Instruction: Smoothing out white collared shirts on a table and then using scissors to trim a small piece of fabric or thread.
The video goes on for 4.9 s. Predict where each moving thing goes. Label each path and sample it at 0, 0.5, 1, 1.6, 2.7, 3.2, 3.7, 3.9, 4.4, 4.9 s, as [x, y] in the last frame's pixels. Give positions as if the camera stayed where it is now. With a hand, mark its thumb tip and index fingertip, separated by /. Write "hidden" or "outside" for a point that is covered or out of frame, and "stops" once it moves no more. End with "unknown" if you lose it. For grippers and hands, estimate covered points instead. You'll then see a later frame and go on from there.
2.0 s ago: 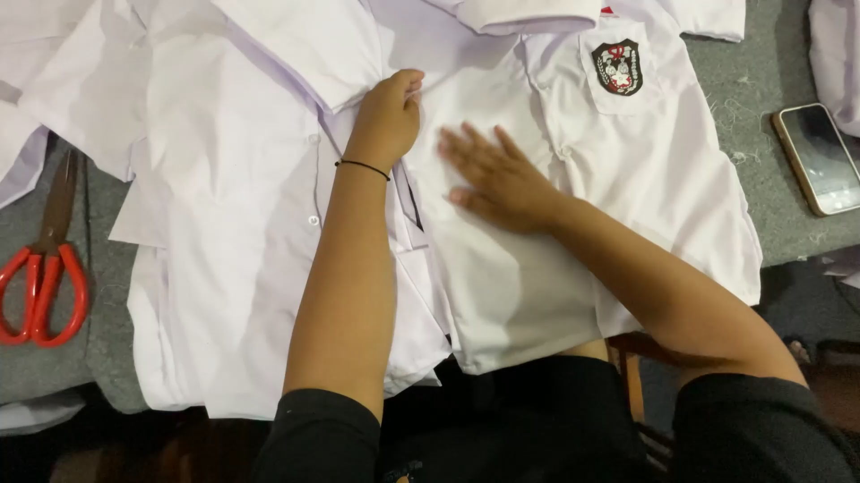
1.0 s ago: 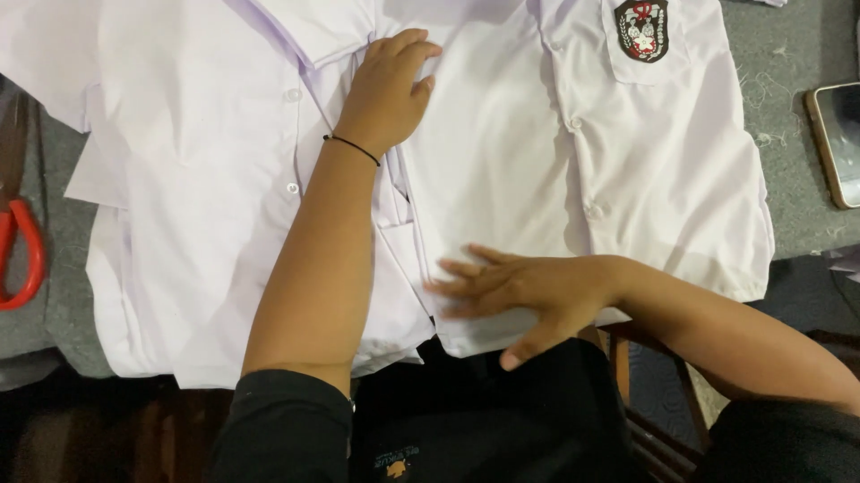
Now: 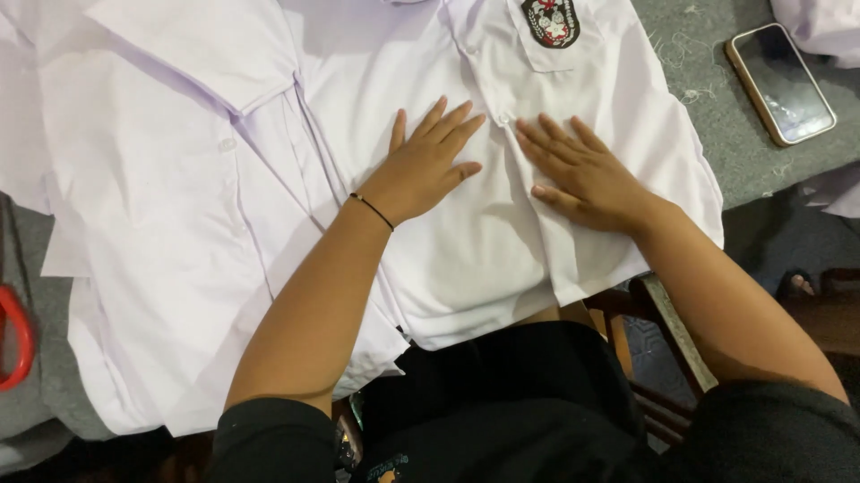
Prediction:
left hand: [477, 165]/[481, 123] [546, 205]/[533, 140] [593, 364]/[615, 348] [542, 244]/[586, 225] [553, 278]/[576, 266] [558, 275]/[583, 265] [556, 273]/[582, 266] [556, 273]/[581, 264] stops
right hand: [529, 194]/[513, 140] [617, 148]/[631, 144] [640, 113]/[616, 153] [655, 259]/[667, 210] [635, 155]/[581, 149] [735, 108]/[721, 109] [746, 114]/[727, 112] [698, 91]/[654, 101] [664, 45]/[624, 63] outside/[633, 13]

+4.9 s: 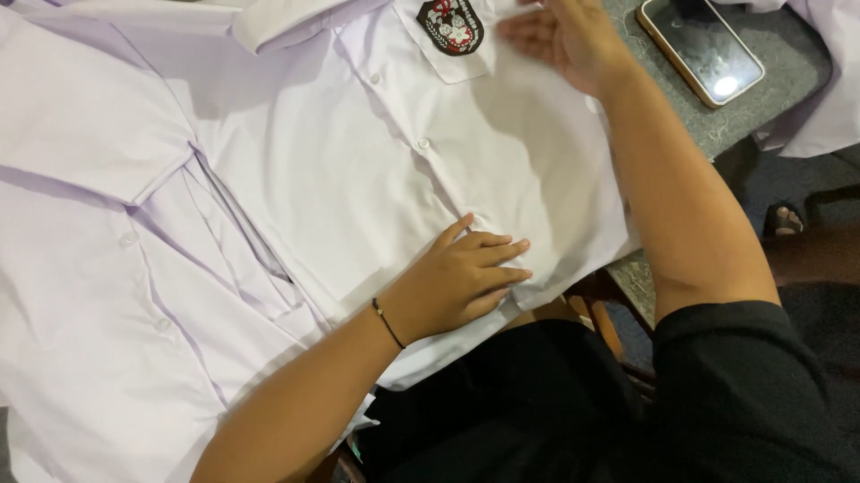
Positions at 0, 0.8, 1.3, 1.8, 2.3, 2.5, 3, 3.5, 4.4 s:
left hand: [501, 292]/[525, 278] [502, 292]/[527, 278] [502, 293]/[529, 278] [500, 294]/[530, 279] [511, 283]/[527, 300] [527, 291]/[515, 305] [511, 288]/[511, 316] [404, 312]/[393, 260] [402, 373]/[403, 343]
right hand: outside/[525, 6] [571, 98]/[532, 119] [672, 134]/[623, 147] [659, 187]/[676, 184] [707, 164]/[709, 167] [588, 198]/[553, 189] [591, 180]/[560, 179] [467, 228]/[463, 194] [435, 275]/[422, 231]

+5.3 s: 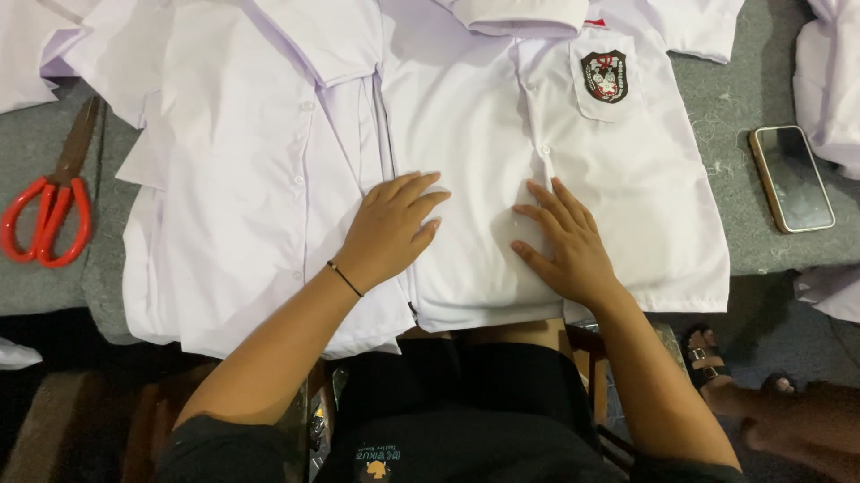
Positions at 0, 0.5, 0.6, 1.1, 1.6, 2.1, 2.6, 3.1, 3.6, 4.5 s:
white collared shirt with pocket badge: [544, 150] [544, 150] [544, 150] [544, 150] [544, 150] [534, 144] [534, 122] [535, 130] [549, 129] [554, 136]
left hand: [436, 224]/[445, 198] [440, 225]/[455, 205] [442, 229]/[459, 208] [434, 221]/[464, 217] [456, 97]/[466, 76] outside outside [420, 99]/[415, 74] [449, 227]/[441, 198] [463, 217]/[461, 203]
right hand: [514, 246]/[518, 210] [509, 243]/[514, 206] [508, 242]/[513, 205] [514, 241]/[521, 204] [601, 139]/[597, 111] outside outside [594, 34]/[600, 16] [671, 161]/[692, 140] [686, 171]/[686, 144]

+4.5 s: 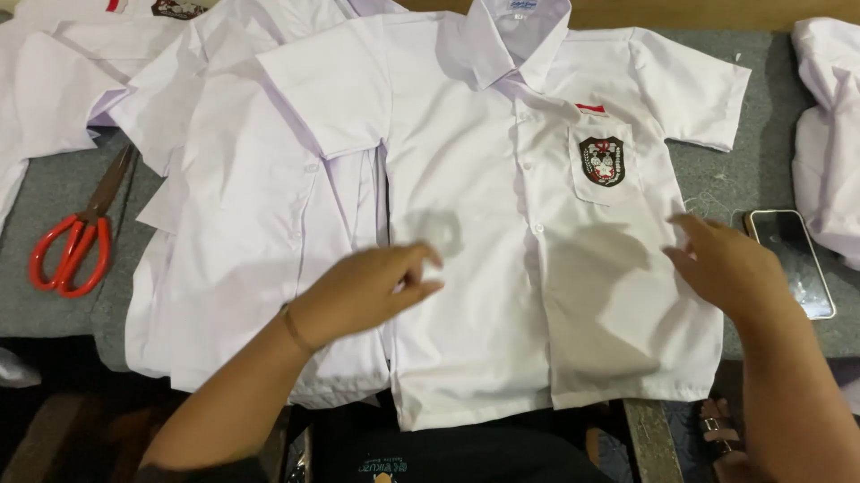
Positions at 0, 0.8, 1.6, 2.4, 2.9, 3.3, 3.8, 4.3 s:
left hand: [437, 286]/[440, 270] [465, 163]/[487, 154] [524, 207]/[524, 184] [321, 96]/[305, 113] [339, 70]/[352, 38] [539, 230]/[548, 204] [538, 228]/[549, 200] [537, 229]/[551, 196]
right hand: [671, 251]/[673, 222] [525, 114]/[520, 111] [526, 114]/[520, 119] [558, 97]/[536, 108] [608, 92]/[593, 95] [548, 118]/[543, 117] [539, 89]/[538, 91] [762, 103]/[802, 104]

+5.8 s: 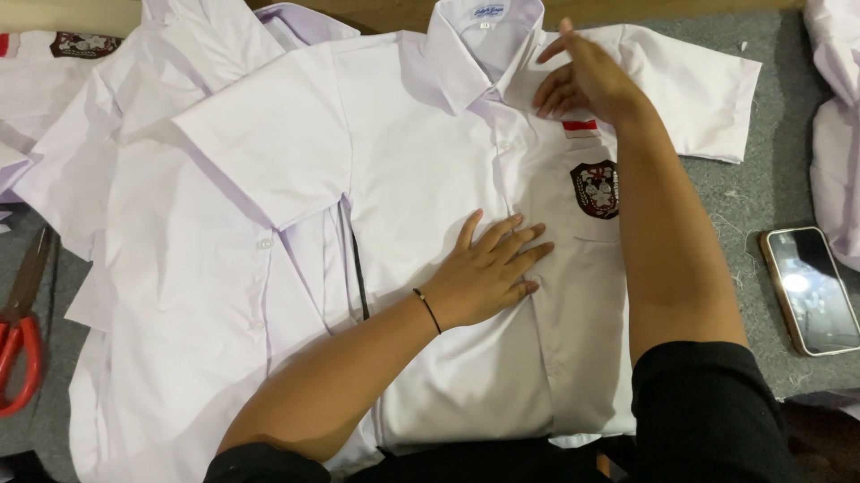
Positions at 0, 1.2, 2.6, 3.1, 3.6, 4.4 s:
white collared shirt with pocket badge: [521, 235] [525, 233] [524, 249] [524, 249] [524, 249] [537, 286]
left hand: [535, 286]/[549, 244] [532, 284]/[548, 246] [410, 199]/[395, 148] [356, 220]/[361, 168] [323, 252]/[276, 193] outside
right hand: [565, 22]/[539, 66] [506, 39]/[511, 25] [404, 182]/[406, 143] [406, 182]/[410, 148] [421, 302]/[420, 250] [483, 381]/[500, 366]

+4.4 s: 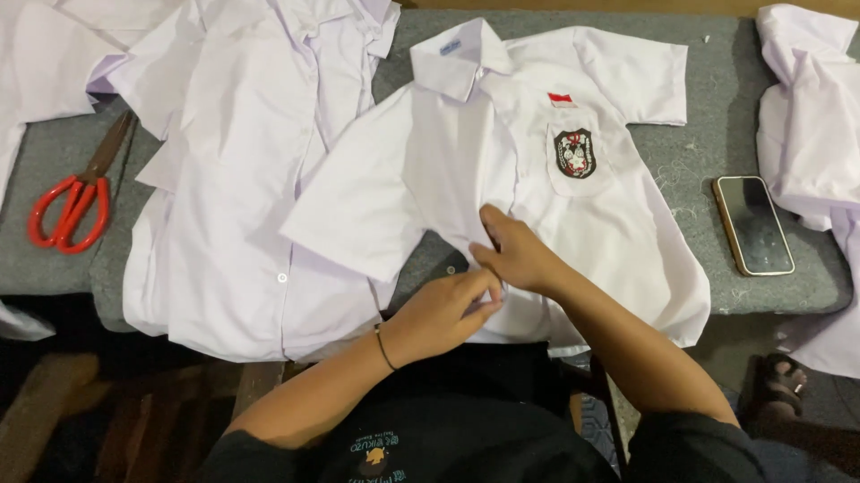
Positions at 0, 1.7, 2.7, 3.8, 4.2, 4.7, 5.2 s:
white collared shirt with pocket badge: [524, 195] [537, 142] [474, 180] [487, 144] [483, 144] [545, 188] [556, 216]
left hand: [499, 311]/[497, 301] [321, 16]/outside [296, 233]/[304, 226] [396, 204]/[381, 188] [335, 187]/[344, 165] [324, 226]/[324, 197] [391, 219]/[408, 193]
right hand: [473, 249]/[488, 239] outside [653, 212]/[654, 203] [648, 233]/[649, 209] [673, 156]/[694, 125] [763, 277]/[764, 272] [779, 337]/[763, 342]

